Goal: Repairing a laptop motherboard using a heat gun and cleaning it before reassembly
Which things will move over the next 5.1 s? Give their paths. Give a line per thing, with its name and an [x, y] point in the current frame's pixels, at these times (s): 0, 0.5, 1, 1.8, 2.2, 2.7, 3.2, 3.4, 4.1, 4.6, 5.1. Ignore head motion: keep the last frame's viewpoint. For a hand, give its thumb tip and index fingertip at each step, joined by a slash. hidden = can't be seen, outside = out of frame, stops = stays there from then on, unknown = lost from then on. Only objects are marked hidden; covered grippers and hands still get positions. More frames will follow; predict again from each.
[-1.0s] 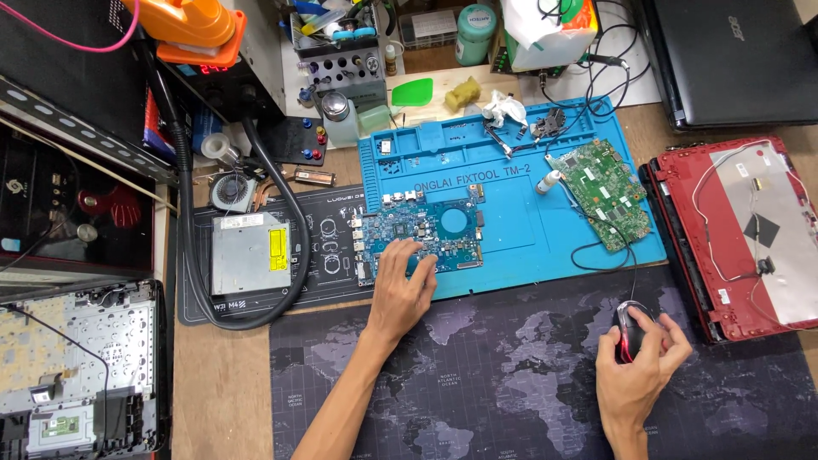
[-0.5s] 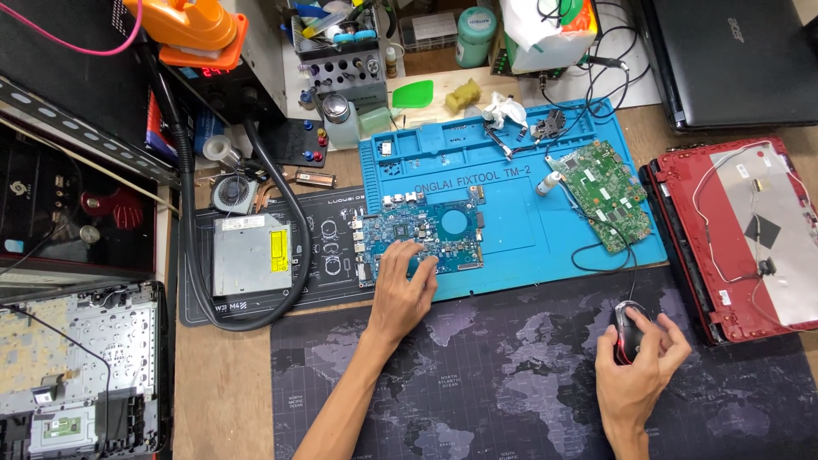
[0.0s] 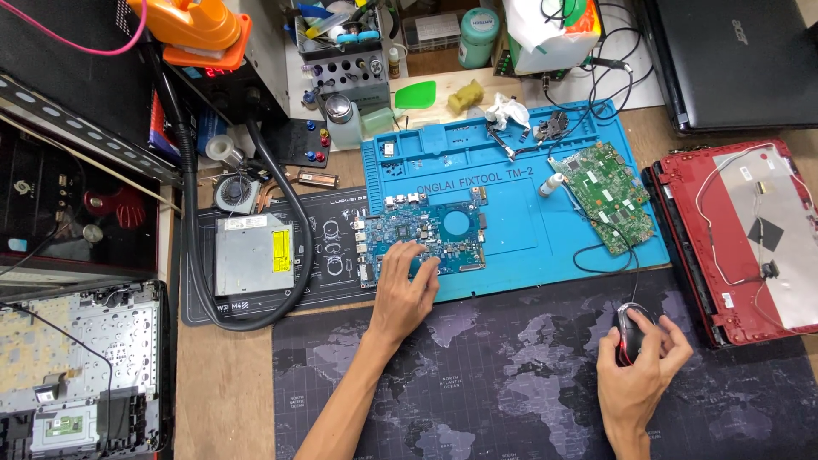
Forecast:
blue laptop motherboard: [422, 235] [422, 235] [422, 235] [422, 235] [422, 235] [422, 235] [422, 235] [422, 235] [423, 236] [436, 233] [397, 262]
right hand: [615, 333]/[632, 315] [614, 333]/[632, 315] [613, 331]/[630, 315] [618, 336]/[636, 314] [616, 335]/[634, 315] [607, 330]/[626, 314] [610, 332]/[630, 313] [593, 322]/[630, 307] [487, 228]/[482, 212] [502, 224]/[515, 199] [475, 239]/[471, 233]

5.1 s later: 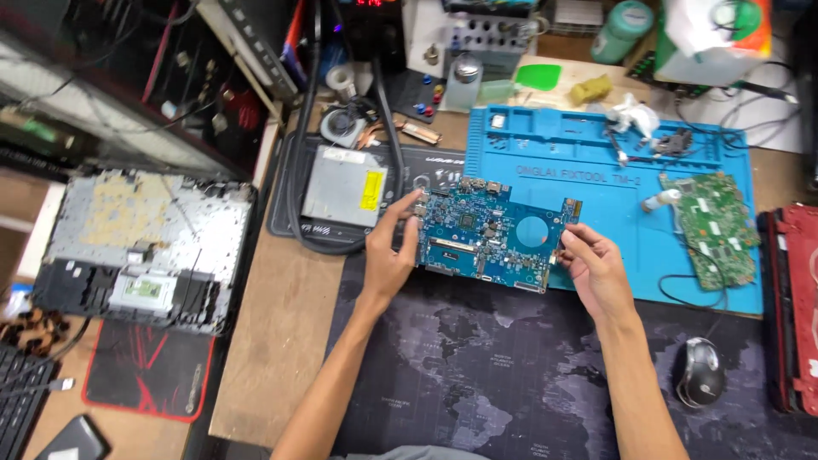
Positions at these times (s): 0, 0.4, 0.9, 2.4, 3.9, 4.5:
blue laptop motherboard: [492, 233] [372, 242] [210, 244] [164, 232] stops
small white dropper bottle: [661, 201] [661, 201] [661, 201] [661, 201] [522, 198] [489, 201]
thin black cable: [204, 225] [204, 225] [123, 257] hidden [202, 230] [202, 230]
left hand: [410, 220]/[420, 192] [221, 241]/[156, 221] [134, 279]/[128, 264] [374, 207]/[363, 187] [514, 217]/[518, 189] [496, 209]/[496, 190]
right hand: [566, 235]/[562, 228] [444, 230]/[446, 224] [270, 234]/[277, 228] [392, 224]/[388, 203] [519, 203]/[529, 193] [531, 203]/[528, 199]

